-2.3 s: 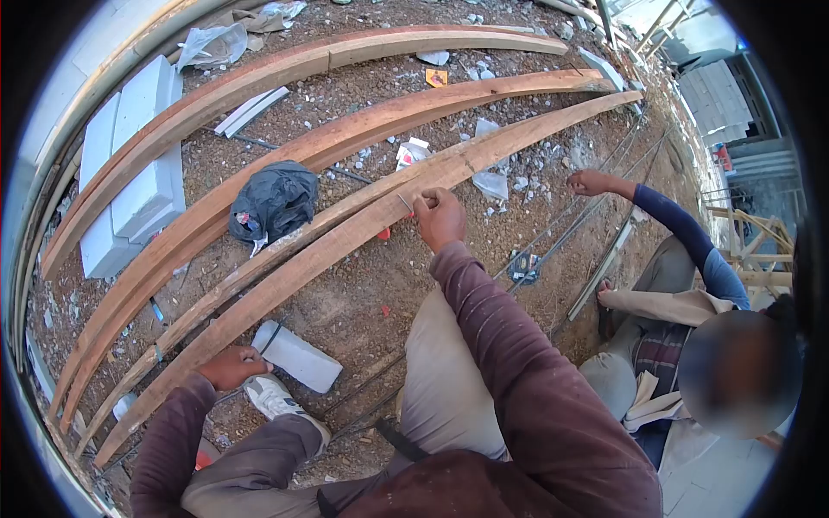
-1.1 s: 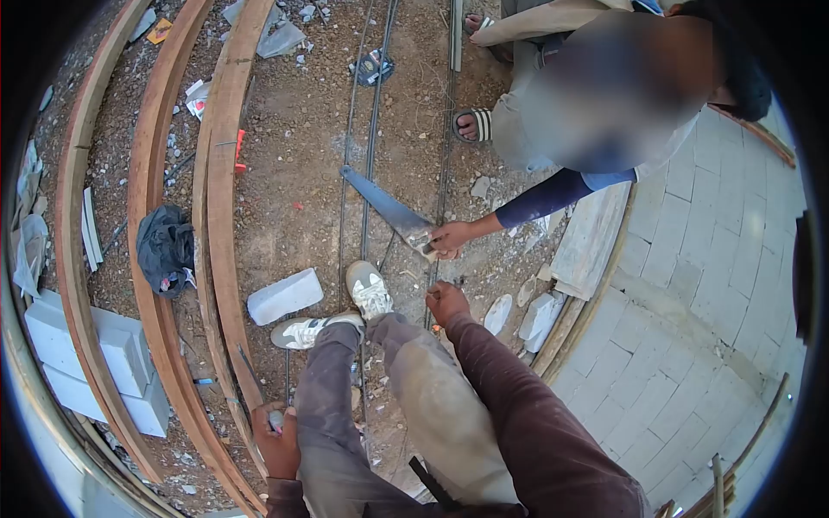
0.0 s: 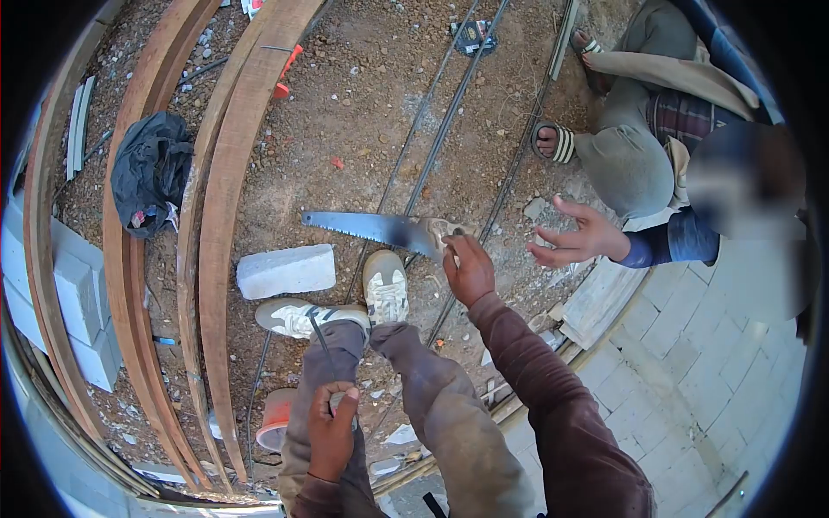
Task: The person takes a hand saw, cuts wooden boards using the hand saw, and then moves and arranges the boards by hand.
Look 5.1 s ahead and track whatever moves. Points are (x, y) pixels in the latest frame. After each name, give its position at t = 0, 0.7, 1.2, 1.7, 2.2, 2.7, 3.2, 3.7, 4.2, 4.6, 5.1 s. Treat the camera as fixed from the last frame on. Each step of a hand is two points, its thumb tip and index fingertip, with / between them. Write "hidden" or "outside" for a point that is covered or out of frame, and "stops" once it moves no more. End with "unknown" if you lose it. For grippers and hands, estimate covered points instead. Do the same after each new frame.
hand saw with wooden handle: (386, 231) (419, 248) (452, 111) (450, 16) outside (467, 1) outside (379, 57) (345, 64) stops
long wooden board: (241, 117) (241, 117) (241, 117) (241, 117) (241, 117) (241, 117) (241, 117) (271, 37) (267, 43) stops
thin dark metal tool: (324, 350) (322, 356) (277, 326) (246, 303) (250, 295) (240, 276) stops
left hand: (352, 391)/(351, 390) (360, 384)/(361, 384) (298, 332)/(295, 341) (299, 277)/(274, 293) (297, 272)/(261, 288) (250, 266)/(220, 277) (264, 57)/(235, 76) (273, 61)/(237, 77) (264, 57)/(240, 78) (260, 57)/(241, 78) (258, 53)/(242, 76)
right hand: (447, 256)/(447, 242) (486, 289)/(499, 286) (558, 289)/(550, 279) (591, 116)/(577, 109) (603, 71)/(577, 60) (651, 126)/(624, 120) (668, 69)/(639, 64) (480, 110)/(475, 112) (435, 108)/(435, 108) (425, 107)/(425, 105) (422, 100)/(427, 100)

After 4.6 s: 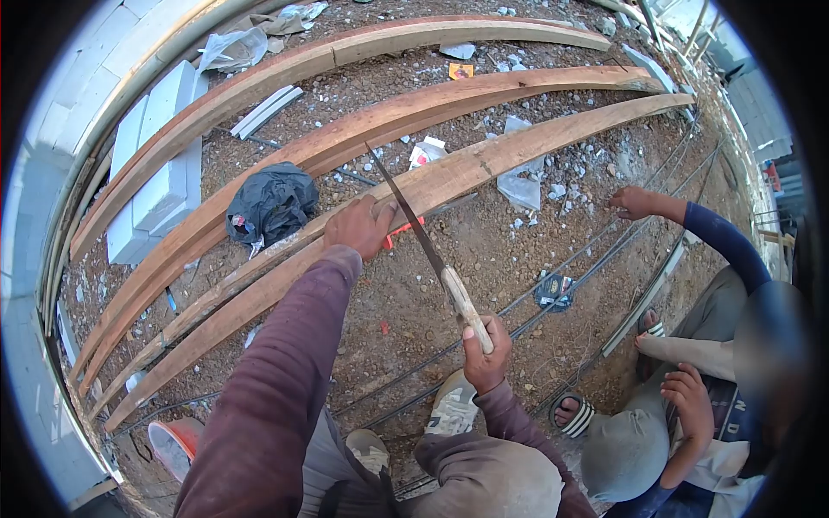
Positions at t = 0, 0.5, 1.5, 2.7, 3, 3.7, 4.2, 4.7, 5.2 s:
hand saw with wooden handle: (434, 256) (434, 256) (447, 280) (450, 285) (431, 254) (437, 267) (421, 234) (431, 241) (423, 244)
long wooden board: (398, 201) (397, 202) (396, 201) (380, 215) (381, 216) (383, 214) (382, 211) (410, 199) (379, 214)
left hand: (391, 207)/(371, 209) (391, 202)/(373, 209) (391, 205)/(373, 211) (373, 250)/(355, 221) (374, 249)/(355, 220) (372, 250)/(356, 219) (371, 245)/(355, 218) (382, 247)/(357, 218) (384, 246)/(356, 217)
right hand: (466, 328)/(468, 326) (467, 321)/(471, 324) (480, 353)/(485, 356) (480, 350)/(485, 353) (464, 323)/(470, 331) (464, 331)/(471, 332) (449, 301)/(456, 310) (448, 314)/(460, 305) (463, 308)/(467, 301)

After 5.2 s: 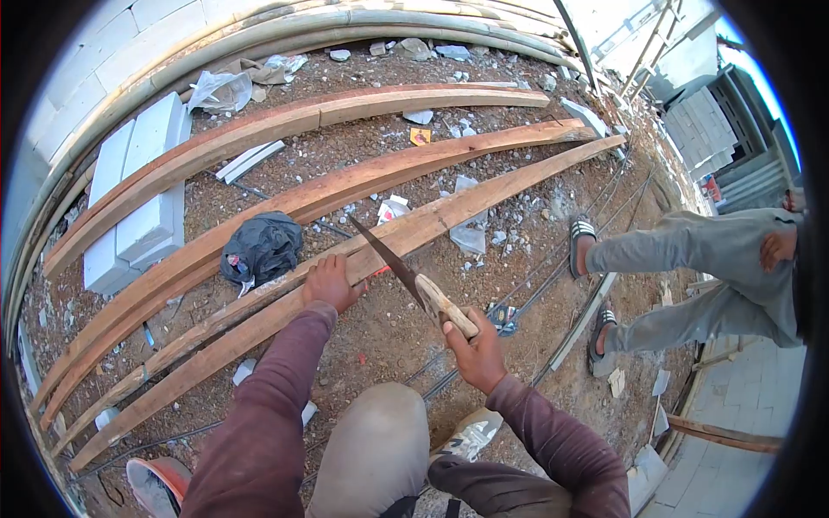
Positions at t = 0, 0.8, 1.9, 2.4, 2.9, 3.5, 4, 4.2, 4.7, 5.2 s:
hand saw with wooden handle: (409, 280) (451, 286) (435, 310) (426, 314) (438, 323) (404, 276) (416, 297) (421, 308) (434, 313) (432, 317)
left hand: (364, 286)/(340, 262) (360, 289)/(340, 256) (368, 254)/(340, 259) (368, 245)/(341, 266) stops
right hand: (442, 323)/(443, 319) (485, 339)/(491, 343) (467, 358)/(474, 364) (458, 365)/(463, 369) (470, 371)/(476, 376) (436, 323)/(442, 330) (447, 347)/(449, 348) (453, 361)/(457, 363) (479, 362)/(476, 367) (469, 365)/(471, 369)

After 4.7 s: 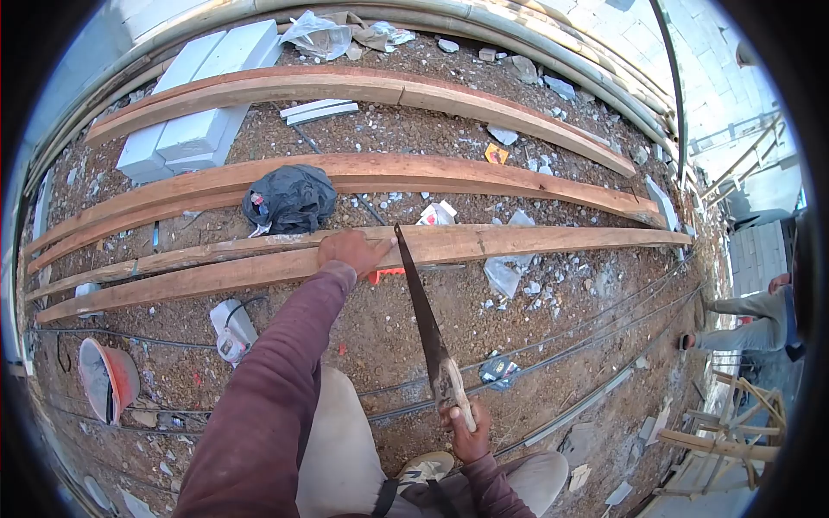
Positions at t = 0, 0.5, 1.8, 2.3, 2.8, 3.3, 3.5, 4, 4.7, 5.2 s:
hand saw with wooden handle: (431, 339) (427, 341) (426, 347) (418, 298) (416, 317) (410, 331) (401, 263) (387, 212) (389, 255) (391, 264)
long wooden board: (394, 249) (395, 248) (396, 251) (389, 254) (390, 247) (377, 231) (369, 178) (367, 168) stops
left hand: (392, 242)/(360, 248) (393, 241)/(359, 248) (393, 244)/(359, 245) (376, 282)/(363, 243) (371, 277)/(362, 243) (357, 257)/(344, 221) (350, 215)/(337, 173) (352, 191)/(341, 154) stops
right hand: (453, 410)/(448, 412) (442, 407)/(442, 411) (436, 413)/(439, 415) (429, 361)/(432, 371) (424, 383)/(429, 398) (412, 385)/(422, 396) (410, 337)/(418, 353) (389, 280)/(401, 287) (391, 317)/(399, 326) (395, 327)/(401, 333)

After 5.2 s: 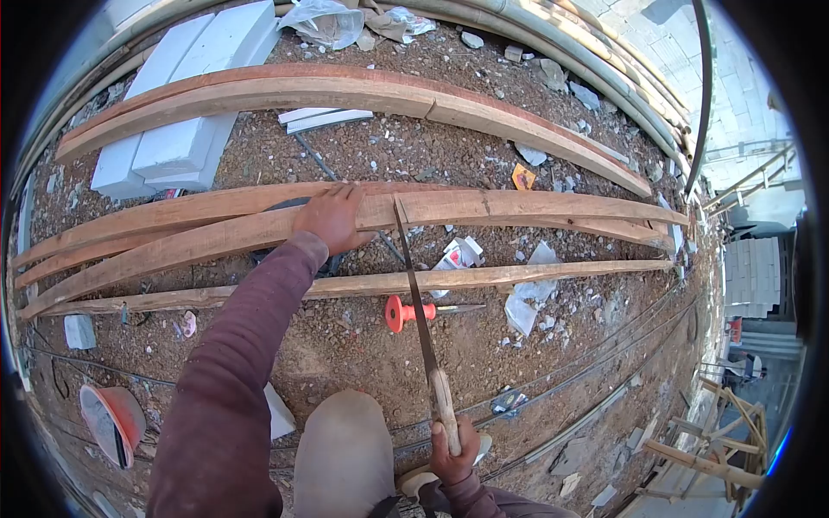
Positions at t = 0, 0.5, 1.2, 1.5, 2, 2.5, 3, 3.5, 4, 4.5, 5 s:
hand saw with wooden handle: (426, 339) (421, 323) (418, 304) (408, 252) (412, 259) (416, 297) (423, 336) (423, 338) (418, 313) (409, 268) (405, 238)
right hand: (433, 411)/(438, 413) (428, 405)/(434, 405) (428, 386)/(433, 392) (416, 329)/(419, 330) (423, 331)/(423, 332) (425, 381)/(429, 384) (428, 408)/(433, 415) (428, 421)/(431, 418) (423, 393)/(424, 390) (412, 342)/(416, 341) (408, 316)/(411, 318)

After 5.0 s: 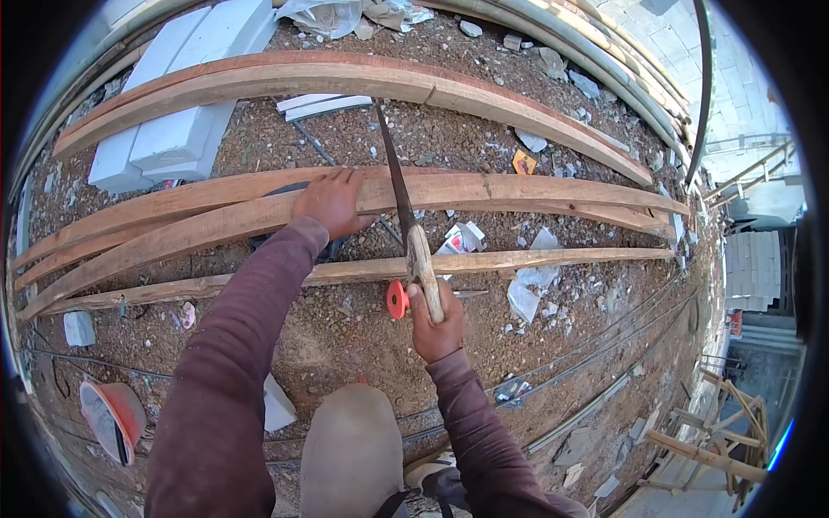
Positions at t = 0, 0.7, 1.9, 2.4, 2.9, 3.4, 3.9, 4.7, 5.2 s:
hand saw with wooden handle: (407, 220) (423, 321) (422, 308) (427, 325) (420, 287) (408, 228) (405, 210) (407, 232) (407, 218)
right hand: (411, 299)/(414, 301) (425, 401)/(429, 396) (430, 390)/(430, 383) (432, 399)/(435, 398) (426, 368)/(429, 366) (415, 299)/(417, 301) (408, 286)/(413, 291) (411, 301)/(414, 303) (410, 298)/(413, 302)

